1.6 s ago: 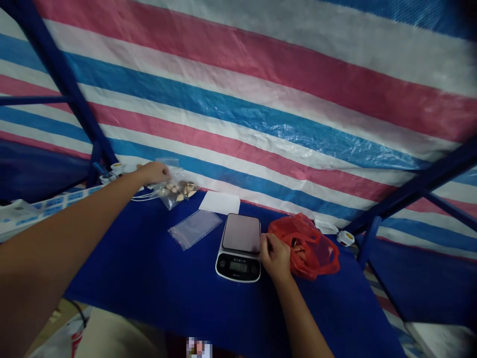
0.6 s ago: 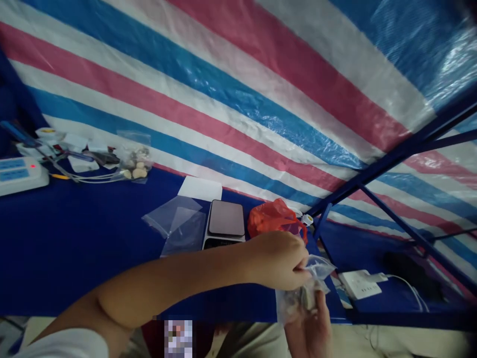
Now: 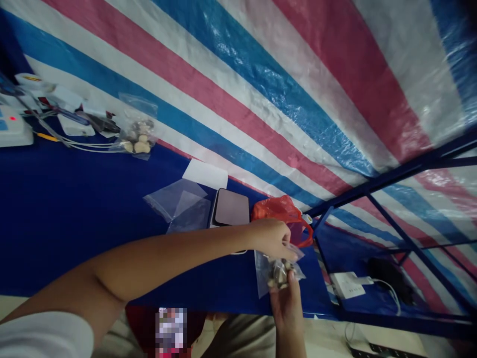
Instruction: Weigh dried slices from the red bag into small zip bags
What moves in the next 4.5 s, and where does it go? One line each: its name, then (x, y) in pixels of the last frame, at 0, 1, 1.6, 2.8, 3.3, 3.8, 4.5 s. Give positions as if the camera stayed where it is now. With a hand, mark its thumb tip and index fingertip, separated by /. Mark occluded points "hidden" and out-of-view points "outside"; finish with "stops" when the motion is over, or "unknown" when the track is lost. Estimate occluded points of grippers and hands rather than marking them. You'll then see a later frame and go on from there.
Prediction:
small clear zip bag: (278, 271) (333, 286) (334, 272) (288, 221) (286, 220) (294, 221) (303, 209)
red plastic bag of dried slices: (282, 217) (284, 221) (285, 227) (276, 232) (275, 229) (275, 230) (280, 229)
left hand: (303, 259)/(286, 246) (305, 249)/(296, 238) (279, 227)/(297, 222) (289, 222)/(289, 215) (281, 216)/(282, 215) (281, 213)/(282, 214) (274, 206)/(280, 199)
right hand: (294, 269)/(290, 261) (336, 297)/(325, 282) (350, 284)/(342, 275) (288, 228)/(283, 218) (281, 224)/(278, 207) (286, 226)/(294, 205) (325, 210)/(322, 210)

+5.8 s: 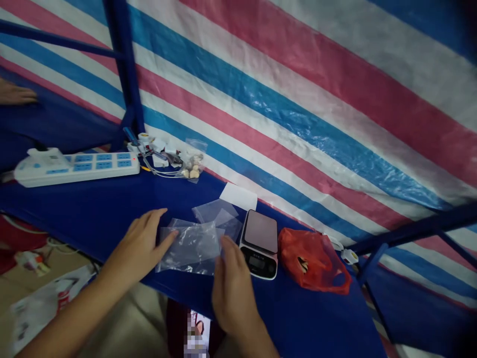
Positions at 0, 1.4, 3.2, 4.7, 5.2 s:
small clear zip bag: (192, 247) (183, 253) (197, 257) (214, 224) (214, 224)
small clear zip bag: (193, 161) (193, 161) (192, 158) (230, 166) (305, 236)
left hand: (175, 232)/(168, 211) (169, 267)/(172, 234) (195, 164)/(181, 154) (230, 163)/(230, 164) (308, 214)/(301, 214)
right hand: (220, 262)/(217, 239) (195, 270)/(200, 240) (165, 296)/(176, 260) (229, 231)/(222, 224) (319, 237)/(306, 224)

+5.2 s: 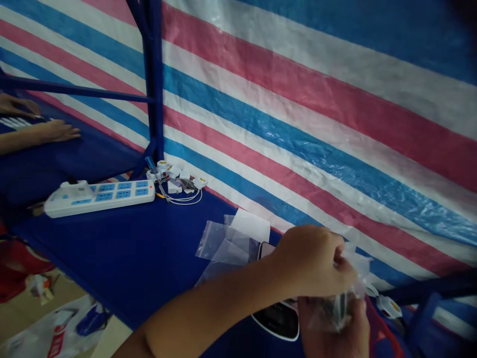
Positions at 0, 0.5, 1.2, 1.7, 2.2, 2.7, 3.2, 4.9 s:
small clear zip bag: (339, 293) (339, 312) outside outside (355, 297) (341, 296) (354, 305) (400, 316)
red plastic bag of dried slices: (379, 328) (379, 328) (353, 318) (353, 321) (344, 322) (342, 325) (337, 325) (343, 324)
left hand: (340, 264)/(331, 263) (338, 281)/(323, 283) (372, 294)/(371, 285) (341, 304)/(352, 303) (344, 291)/(346, 278) (329, 287)/(336, 289) (330, 283)/(336, 285) (364, 304)/(345, 254)

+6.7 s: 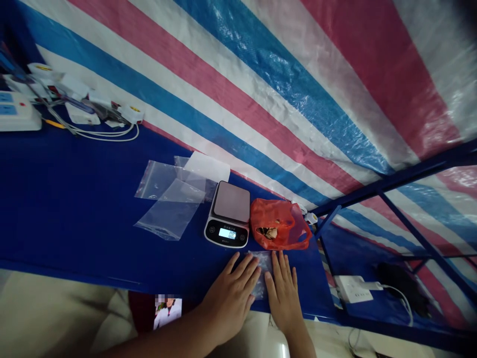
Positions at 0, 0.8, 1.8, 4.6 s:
small clear zip bag: (262, 272) (266, 274) (255, 283) (184, 178)
left hand: (257, 296)/(263, 271) (251, 303)/(258, 275) (211, 330)/(214, 331) (173, 161)/(169, 154)
right hand: (267, 276)/(273, 253) (254, 285)/(258, 258) (285, 274)/(277, 275) unknown

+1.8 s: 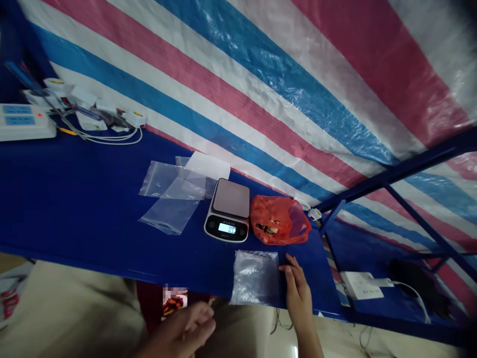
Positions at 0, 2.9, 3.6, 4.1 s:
small clear zip bag: (172, 208) (172, 208) (159, 210) (164, 231)
small clear zip bag: (256, 277) (185, 177) (182, 177) (178, 177)
left hand: (211, 319)/(215, 322) (172, 160)/(169, 154) (165, 160)/(164, 149) (156, 152)/(155, 146)

